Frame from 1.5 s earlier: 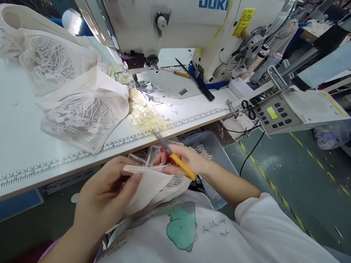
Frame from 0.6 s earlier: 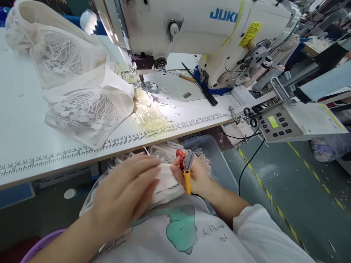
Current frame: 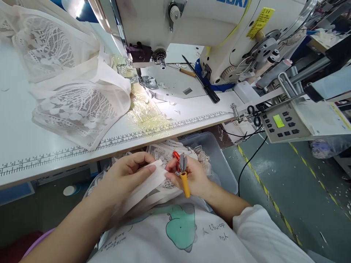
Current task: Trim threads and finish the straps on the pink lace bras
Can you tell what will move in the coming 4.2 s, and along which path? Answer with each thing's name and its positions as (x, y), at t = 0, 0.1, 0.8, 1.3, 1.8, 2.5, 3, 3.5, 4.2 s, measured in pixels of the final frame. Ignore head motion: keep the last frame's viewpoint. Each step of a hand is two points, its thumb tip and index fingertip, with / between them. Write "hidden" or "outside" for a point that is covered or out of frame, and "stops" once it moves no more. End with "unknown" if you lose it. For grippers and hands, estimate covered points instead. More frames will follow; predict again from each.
orange and red handled scissors: (183, 172) (182, 173) (187, 180) (187, 179) (176, 178) (203, 173) (213, 166) (220, 161) (129, 114)
pale pink lace bra: (145, 188) (145, 189) (137, 198) (134, 201) (133, 210) (62, 247) (64, 252) (67, 258) (67, 258)
pale pink lace bra: (80, 102) (80, 102) (80, 102) (80, 102) (80, 102) (80, 102) (80, 102) (95, 107) (84, 184)
left hand: (158, 166)/(155, 171) (158, 166)/(155, 171) (156, 169)/(149, 179) (154, 169)/(147, 179) (157, 172)/(156, 180) (136, 201)/(147, 180) unknown
right hand: (165, 177)/(171, 172) (165, 177)/(171, 171) (177, 200)/(193, 182) (174, 191)/(193, 182) (162, 185)/(175, 181) (181, 180)/(186, 177) unknown

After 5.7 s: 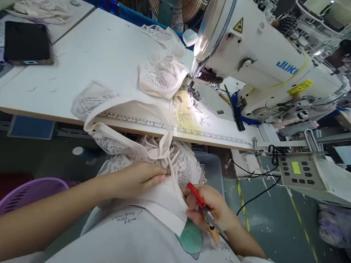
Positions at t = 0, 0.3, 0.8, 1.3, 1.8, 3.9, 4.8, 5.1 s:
orange and red handled scissors: (204, 210) (211, 185) (197, 168) (195, 166) (204, 154) (189, 165) (192, 165) (195, 161)
pale pink lace bra: (159, 197) (157, 194) (154, 196) (154, 195) (163, 172) (163, 175) (157, 169) (159, 170)
left hand: (164, 173)/(167, 178) (169, 176)/(159, 185) (164, 175)/(158, 185) (164, 174)/(161, 183) (171, 151)/(178, 155) (174, 159)/(171, 165) (171, 151)/(166, 157) (177, 153)/(170, 159)
right hand: (188, 214)/(195, 214) (206, 202)/(199, 189) (194, 183)/(203, 172) (193, 181)/(204, 167) (191, 166)/(194, 161) (178, 164)/(183, 162) (177, 160)/(183, 164) (180, 165)/(185, 165)

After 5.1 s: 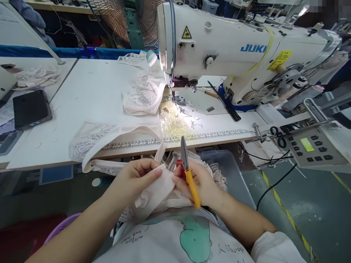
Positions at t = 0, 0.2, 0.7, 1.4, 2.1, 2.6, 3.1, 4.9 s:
orange and red handled scissors: (188, 172) (196, 174) (199, 181) (201, 176) (214, 175) (269, 181) (220, 163) (210, 228)
pale pink lace bra: (154, 191) (161, 193) (161, 192) (162, 191) (163, 180) (99, 192) (150, 178) (150, 178)
pale pink lace bra: (104, 140) (104, 140) (104, 140) (104, 140) (104, 140) (104, 140) (104, 140) (161, 231)
left hand: (165, 171)/(162, 177) (170, 172)/(164, 182) (170, 170)/(160, 177) (170, 168)/(162, 177) (160, 196)/(166, 178) unknown
right hand: (171, 181)/(179, 179) (186, 192)/(192, 183) (191, 201)/(206, 183) (188, 185)/(205, 176) (185, 180)/(193, 177) (239, 177)/(247, 176) (204, 157)/(210, 155) (198, 255)/(202, 239)

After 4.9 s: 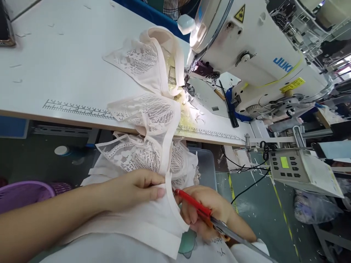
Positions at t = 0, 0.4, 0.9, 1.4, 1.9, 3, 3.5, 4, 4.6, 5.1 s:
orange and red handled scissors: (208, 218) (204, 189) (195, 191) (205, 164) (199, 169) (173, 141) (213, 161) (237, 172) (236, 153) (207, 155)
pale pink lace bra: (145, 216) (144, 226) (145, 233) (140, 193) (138, 180) (121, 187) (156, 181) (179, 177) (174, 159) (173, 161)
left hand: (168, 189)/(160, 203) (162, 202)/(148, 215) (165, 205)/(146, 216) (167, 166)/(167, 169) (160, 148)/(159, 143) unknown
right hand: (195, 241)/(198, 227) (209, 208)/(206, 204) (204, 220)/(204, 195) (203, 183)/(192, 172) (177, 184)/(187, 173) (160, 183)/(169, 175) unknown

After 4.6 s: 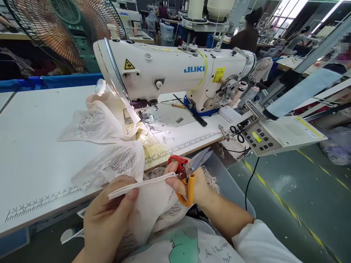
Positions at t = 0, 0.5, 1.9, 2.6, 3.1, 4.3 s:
orange and red handled scissors: (186, 174) (170, 185) (189, 200) (212, 214) (207, 201) (192, 200)
pale pink lace bra: (145, 205) (147, 203) (134, 244) (162, 235) (162, 221) (150, 229)
left hand: (136, 189)/(135, 191) (140, 210)/(143, 194) (150, 199)/(149, 209) (178, 202)/(170, 214) (177, 189)/(167, 201) (163, 197)/(159, 202)
right hand: (166, 185)/(172, 177) (158, 185)/(165, 184) (166, 205)/(176, 204) (221, 247)/(212, 218) (207, 227)/(215, 202) (189, 232)/(190, 198)

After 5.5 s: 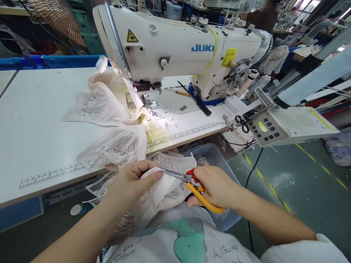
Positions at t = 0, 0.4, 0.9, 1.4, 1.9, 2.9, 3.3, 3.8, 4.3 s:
orange and red handled scissors: (193, 186) (198, 183) (181, 175) (179, 170) (188, 179) (192, 172) (191, 173) (192, 177) (186, 181)
pale pink lace bra: (148, 201) (150, 200) (140, 210) (133, 223) (135, 209) (149, 200) (147, 193) (157, 194) (146, 207)
left hand: (162, 171)/(160, 173) (164, 172)/(160, 174) (157, 174)/(155, 176) (158, 179)/(157, 169) (135, 182)/(136, 165) (145, 174)/(143, 182) (145, 173)/(144, 172) (151, 171)/(147, 168) unknown
right hand: (182, 209)/(198, 187) (187, 206)/(197, 186) (164, 184)/(173, 177) (159, 185)/(166, 174) (173, 179)/(176, 178) (176, 173)/(183, 173) (171, 182)/(181, 173) (173, 178)/(184, 172) (172, 181)/(178, 174)

